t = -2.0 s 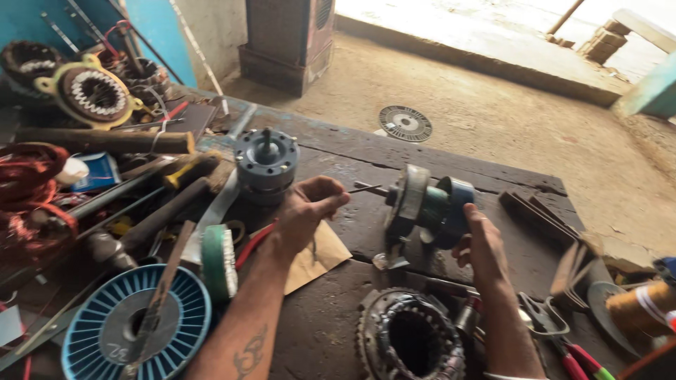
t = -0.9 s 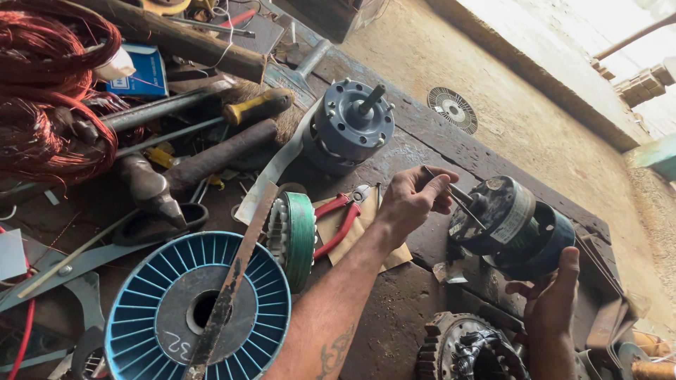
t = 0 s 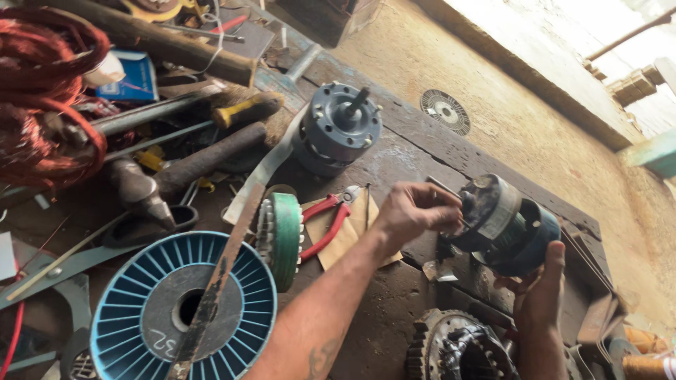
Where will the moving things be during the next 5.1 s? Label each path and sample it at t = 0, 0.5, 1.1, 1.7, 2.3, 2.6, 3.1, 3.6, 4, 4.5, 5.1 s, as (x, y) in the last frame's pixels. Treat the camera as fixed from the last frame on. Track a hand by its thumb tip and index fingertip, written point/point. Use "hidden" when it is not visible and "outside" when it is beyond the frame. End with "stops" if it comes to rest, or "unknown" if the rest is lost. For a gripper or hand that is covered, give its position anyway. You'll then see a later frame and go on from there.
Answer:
dark blue motor housing with green rotor: (505, 226) (494, 226) (497, 217) (501, 219) (498, 219) (499, 221) (524, 229) (521, 229) (515, 224) (509, 221) (529, 225)
long thin bolt: (461, 220) (456, 203) (456, 204) (463, 206) (463, 211) (490, 224) hidden hidden hidden hidden hidden
left hand: (456, 211)/(459, 206) (458, 201)/(457, 186) (444, 177)/(445, 171) (453, 185)/(451, 185) (458, 188)/(451, 190) (480, 206)/(489, 196) (511, 249)/(527, 243) (520, 247)/(530, 243) (504, 239)/(520, 236) (508, 241)/(521, 236) (516, 238)/(524, 232)
right hand: (563, 244)/(530, 232) (553, 239)/(518, 238) (535, 246)/(517, 246) (535, 249)/(518, 244) (532, 249)/(515, 247) (533, 250)/(515, 247) (539, 251)/(520, 246) (533, 249)/(515, 245) (533, 245)/(520, 245) (531, 239)/(514, 242) (588, 349)/(585, 341)

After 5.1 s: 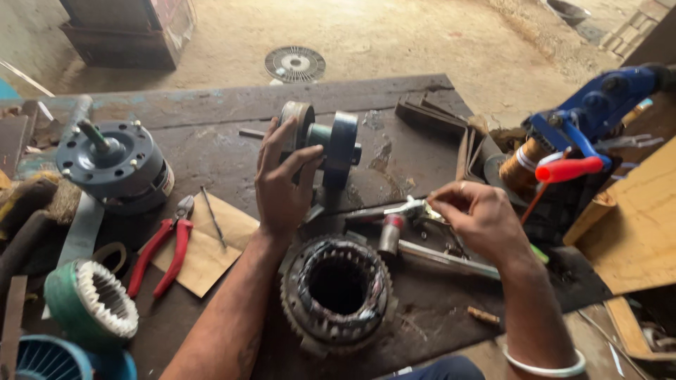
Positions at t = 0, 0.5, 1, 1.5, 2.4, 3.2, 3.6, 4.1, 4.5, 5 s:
small metal nut: hidden (424, 220) (355, 164) (353, 163) (352, 161) hidden hidden hidden hidden hidden
right hand: (435, 205)/(435, 199) (422, 237)/(423, 228) (363, 167)/(359, 160) (358, 172)/(356, 160) (356, 172)/(355, 160) (357, 164)/(354, 171) (357, 164)/(352, 173) (359, 158)/(357, 188) (358, 162)/(356, 172) (362, 165)/(355, 168)

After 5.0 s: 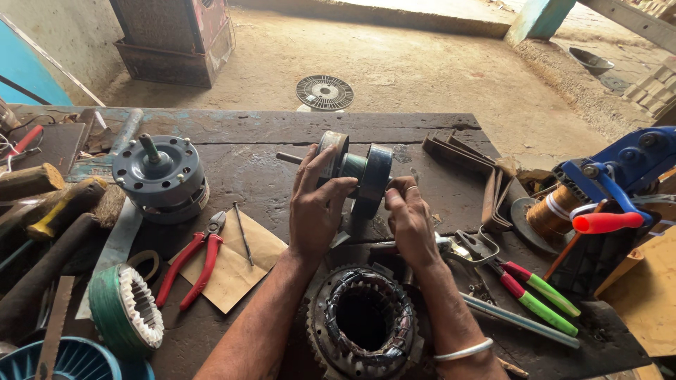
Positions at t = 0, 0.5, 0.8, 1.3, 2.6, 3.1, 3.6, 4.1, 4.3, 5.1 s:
dark blue motor housing with green rotor: (354, 171) (353, 170) (348, 171) (355, 151) (353, 183) (355, 182) (360, 181) (358, 186) (354, 184) (360, 181)
long thin bolt: hidden hidden (347, 183) (360, 136) hidden hidden hidden hidden hidden hidden
left hand: (351, 186)/(354, 182) (353, 186)/(354, 180) (348, 186)/(307, 164) (349, 191)/(321, 151) (340, 221)/(330, 160) (331, 219)/(325, 155) (337, 216)/(336, 157) (351, 230)/(341, 161) (345, 230)/(329, 158) (348, 229)/(309, 155)
right hand: (395, 193)/(388, 196) (387, 187)/(380, 209) (387, 198)/(395, 187) (366, 211)/(394, 168) (363, 229)/(392, 172) (364, 228)/(400, 174) (369, 226)/(401, 176) (368, 226)/(390, 173) (369, 225)/(385, 168) (387, 202)/(393, 172)

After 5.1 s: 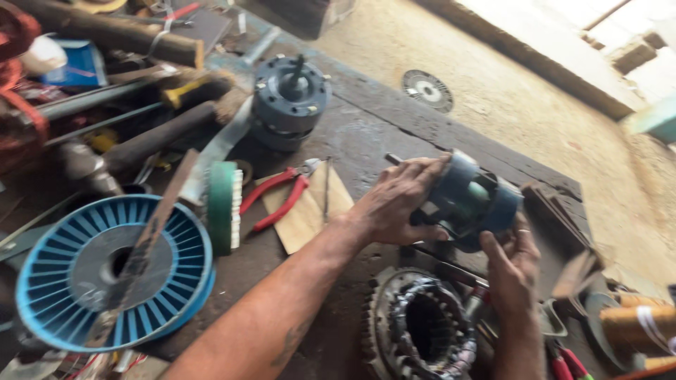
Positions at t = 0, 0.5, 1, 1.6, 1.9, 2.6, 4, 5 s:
dark blue motor housing with green rotor: (471, 201) (466, 200) (454, 203) (454, 203) (456, 202) (455, 202) (471, 206) (468, 196)
left hand: (440, 239)/(442, 152) (473, 254)/(445, 146) (415, 238)/(448, 136) (450, 201)/(423, 140) (449, 181)/(425, 141) (446, 172)/(428, 145) (470, 189)/(459, 150) (461, 184)/(450, 146)
right hand: (482, 233)/(499, 207) (474, 236)/(507, 217) (527, 218)/(487, 177) (520, 208)/(485, 172) (521, 207)/(484, 173) (518, 208)/(486, 175) (519, 209)/(498, 207) (502, 218)/(517, 193)

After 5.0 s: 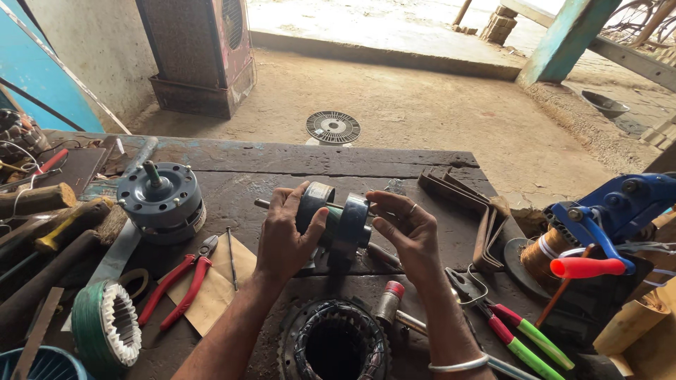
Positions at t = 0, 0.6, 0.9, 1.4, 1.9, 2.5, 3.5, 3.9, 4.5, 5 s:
dark blue motor housing with green rotor: (333, 218) (335, 217) (335, 218) (336, 219) (337, 218) (334, 219) (328, 237) (323, 244) (317, 246) (318, 239)
long thin bolt: (336, 207) (337, 204) (337, 205) (337, 205) (338, 204) (337, 203) (333, 213) (311, 218) (281, 225) (257, 230)
steel mallet with red tip: (423, 328) (423, 328) (423, 328) (423, 328) (423, 328) (423, 328) (477, 290) stops
left hand: (323, 211)/(305, 182) (326, 209)/(304, 184) (327, 209)/(305, 184) (327, 208)/(306, 185) (327, 208)/(306, 185) (326, 209)/(307, 184) (315, 219)/(292, 194) (225, 247)/(224, 247) (211, 237)/(221, 227) (242, 228)/(240, 217)
right hand: (374, 221)/(376, 195) (379, 205)/(376, 222) (393, 212)/(370, 225) (397, 210)/(375, 234) (403, 211)/(380, 222) (442, 227)/(432, 239) (448, 275)/(455, 270) (429, 284)/(439, 267) (295, 222)/(289, 209) (297, 211)/(283, 204)

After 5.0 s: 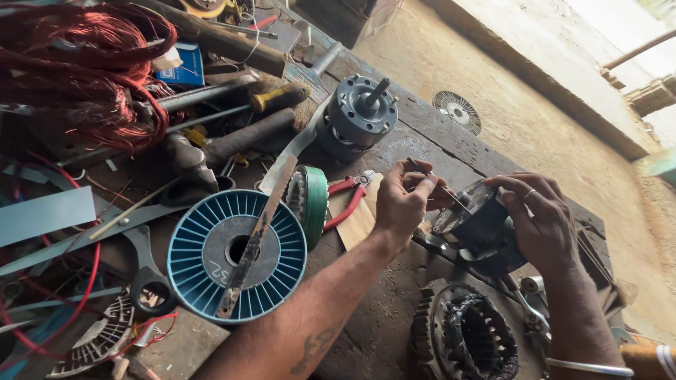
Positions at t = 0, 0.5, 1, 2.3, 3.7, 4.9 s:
dark blue motor housing with green rotor: (488, 227) (484, 227) (483, 227) (471, 234) (480, 234) (490, 237)
long thin bolt: (441, 188) (440, 191) (433, 198) (458, 186) (484, 196) hidden
left hand: (431, 178)/(429, 167) (431, 178)/(430, 172) (427, 183)/(426, 175) (445, 173)/(442, 165) (481, 186)/(487, 187) (477, 191)/(483, 184)
right hand: (507, 197)/(493, 183) (508, 193)/(491, 183) (509, 191)/(491, 181) (484, 238)/(503, 210) (516, 288)/(540, 222) (516, 303)/(546, 234)

